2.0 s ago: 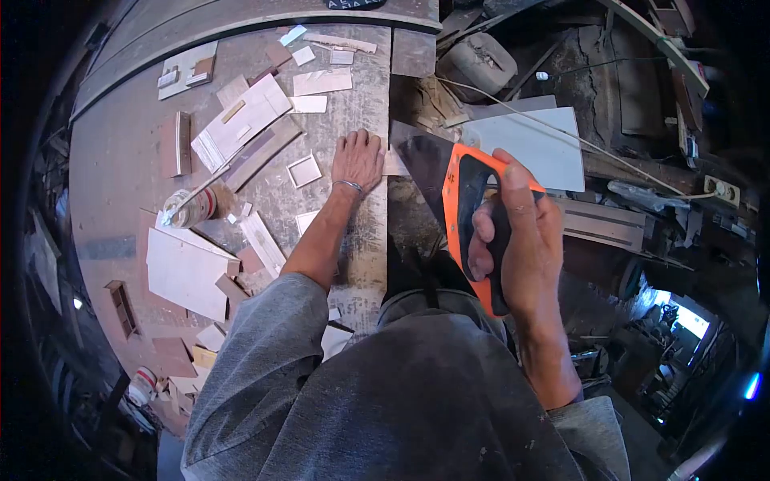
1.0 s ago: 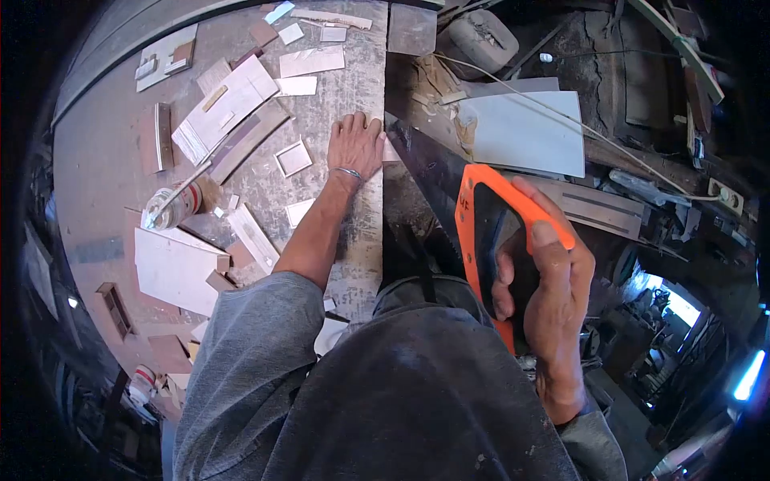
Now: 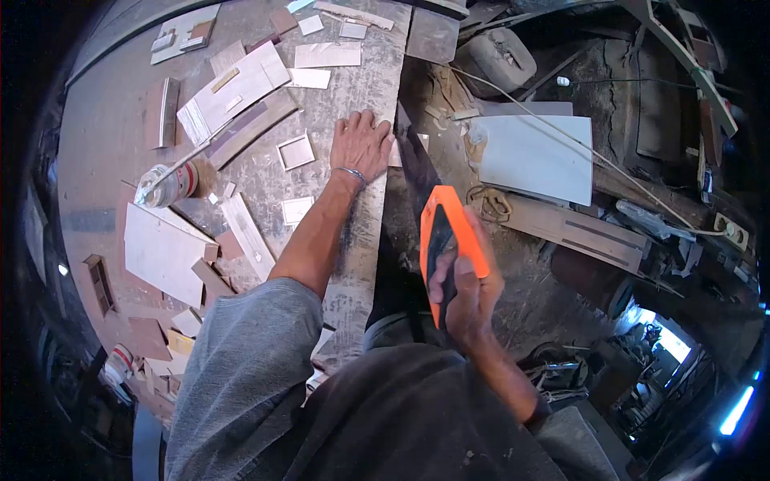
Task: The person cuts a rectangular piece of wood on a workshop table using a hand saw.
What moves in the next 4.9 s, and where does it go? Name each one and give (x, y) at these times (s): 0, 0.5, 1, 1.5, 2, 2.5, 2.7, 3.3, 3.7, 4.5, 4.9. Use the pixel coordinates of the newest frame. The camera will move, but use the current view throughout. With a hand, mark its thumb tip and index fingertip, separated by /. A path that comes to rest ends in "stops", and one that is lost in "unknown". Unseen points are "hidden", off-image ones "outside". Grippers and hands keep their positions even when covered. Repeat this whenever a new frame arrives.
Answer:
hand saw with orange and black handle: (436, 219) (429, 243) (427, 207) (423, 179) (417, 162) (424, 173) (416, 150) (439, 188) (425, 194) (406, 173) (410, 162)
right hand: (463, 253)/(466, 210) (443, 291)/(434, 256) (450, 229)/(448, 192) (469, 201)/(450, 179) (456, 157)/(438, 146) (455, 166)/(439, 153) (441, 123)/(427, 117) (506, 176)/(485, 152) (456, 195)/(451, 167) (429, 172)/(418, 152) (434, 162)/(425, 140)

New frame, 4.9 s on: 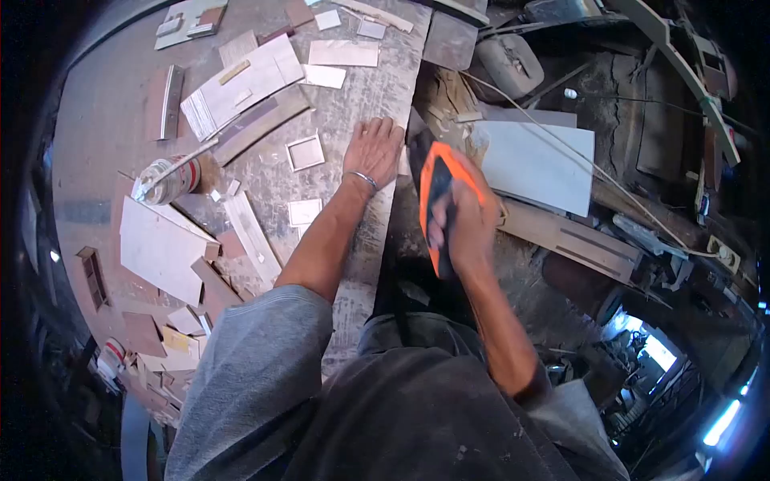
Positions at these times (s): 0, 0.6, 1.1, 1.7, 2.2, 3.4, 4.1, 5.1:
hand saw with orange and black handle: (431, 178) (422, 158) (447, 139) (434, 184) (436, 128) (481, 240) (430, 245) (430, 178)
small rectangular wood piece: (404, 162) (404, 166) (412, 168) (403, 166) (417, 171) (410, 170) (422, 167) (404, 168)
right hand: (457, 181)/(447, 156) (444, 155)/(441, 137) (479, 88)/(465, 121) (463, 165)/(451, 147) (462, 63)/(456, 92) (528, 235)/(508, 207) (443, 299)/(450, 253) (453, 201)/(444, 176)

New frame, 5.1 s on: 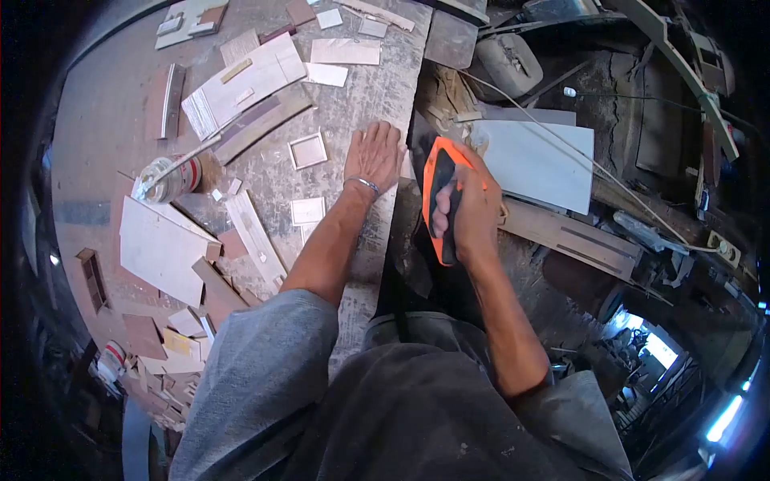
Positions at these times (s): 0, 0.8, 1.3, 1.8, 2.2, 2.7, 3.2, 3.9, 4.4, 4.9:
hand saw with orange and black handle: (434, 174) (436, 177) (434, 180) (448, 145) (449, 122) (513, 228) (473, 260) (444, 250) (445, 228) (449, 186)
small rectangular wood piece: (407, 166) (406, 165) (407, 165) (414, 169) (420, 168) (421, 167) (408, 166) (429, 164) (406, 167) (409, 167)
right hand: (458, 196)/(449, 172) (450, 195)/(445, 168) (447, 206)/(445, 174) (478, 87)/(457, 122) (469, 52)/(464, 87) (579, 226)/(548, 192) (506, 277)/(491, 237) (465, 276)/(459, 235) (469, 233)/(454, 205) (498, 166)/(469, 157)

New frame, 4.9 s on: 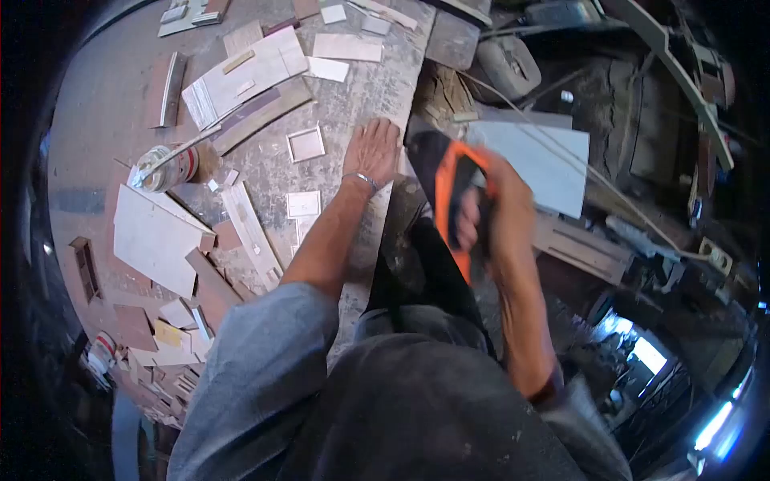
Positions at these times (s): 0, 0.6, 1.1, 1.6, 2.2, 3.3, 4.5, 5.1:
hand saw with orange and black handle: (446, 183) (460, 171) (446, 178) (438, 173) (472, 151) (437, 242) (440, 220) (432, 223)
small rectangular wood piece: (405, 164) (408, 163) (402, 161) (405, 162) (420, 168) (428, 165) stops
right hand: (495, 165)/(467, 155) (507, 129)/(475, 151) (479, 150)/(453, 138) (465, 145)/(449, 140) (505, 111)/(501, 142) (442, 268)/(451, 236) (435, 240)/(447, 210) (420, 250)/(433, 221)

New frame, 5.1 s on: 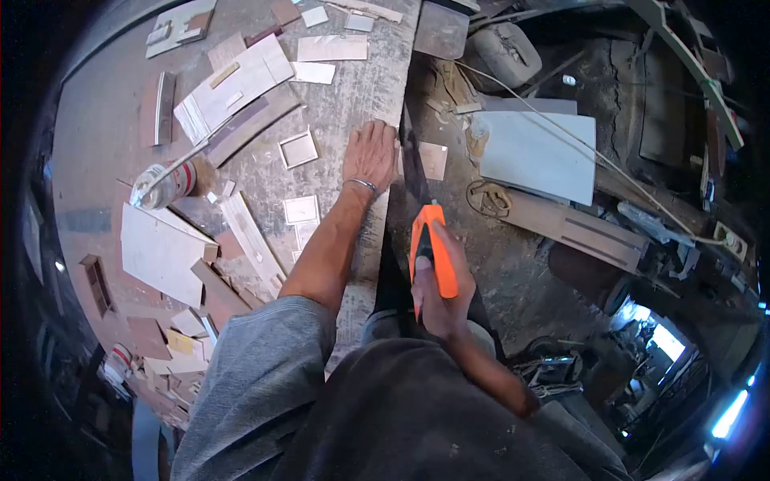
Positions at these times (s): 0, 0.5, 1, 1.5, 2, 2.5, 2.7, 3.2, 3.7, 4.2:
hand saw with orange and black handle: (426, 222) (426, 195) (421, 171) (424, 164) (430, 154) (471, 206) (458, 222) (430, 227) (424, 214) (425, 203)
small rectangular wood piece: (422, 160) (432, 155) (400, 162) (400, 162) (405, 156) (408, 161) (405, 162) (427, 160) stops
right hand: (414, 251)/(428, 220) (423, 213)/(430, 179) (427, 179)/(426, 150) (429, 157)/(426, 132) (430, 129)/(446, 113) (498, 203)/(493, 175) (473, 223)/(471, 191) (422, 269)/(441, 231) (420, 241)/(435, 208) (422, 237)/(444, 197)

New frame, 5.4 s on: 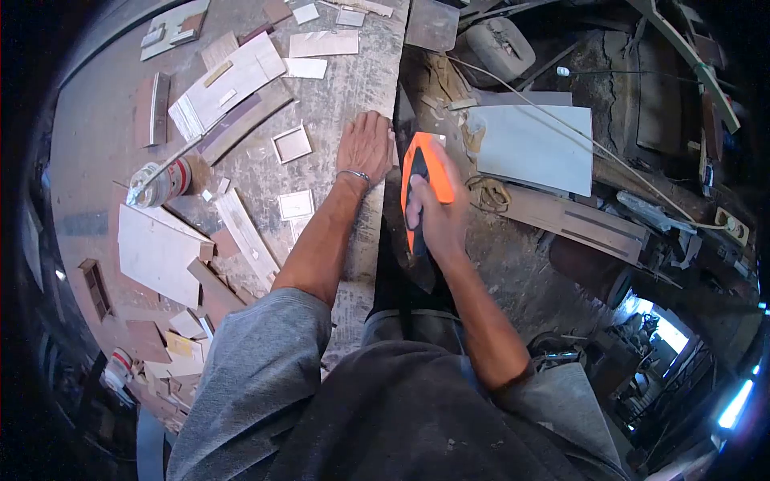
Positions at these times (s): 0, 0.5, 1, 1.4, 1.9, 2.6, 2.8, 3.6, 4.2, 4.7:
hand saw with orange and black handle: (414, 168) (422, 189) (420, 200) (421, 190) (420, 208) (416, 162) (421, 181) (409, 149) (426, 148) (441, 180)
small rectangular wood piece: (396, 152) (425, 150) (423, 150) (424, 149) (422, 148) (428, 144) (430, 143) (413, 146) (399, 149) (397, 151)
right hand: (416, 196)/(430, 157) (421, 211)/(440, 170) (417, 226)/(431, 185) (425, 214)/(441, 171) (419, 230)/(436, 186) (430, 181)/(429, 140) (430, 211)/(432, 159) (411, 121)/(414, 110) (429, 71)/(437, 103) (458, 169)/(464, 150)

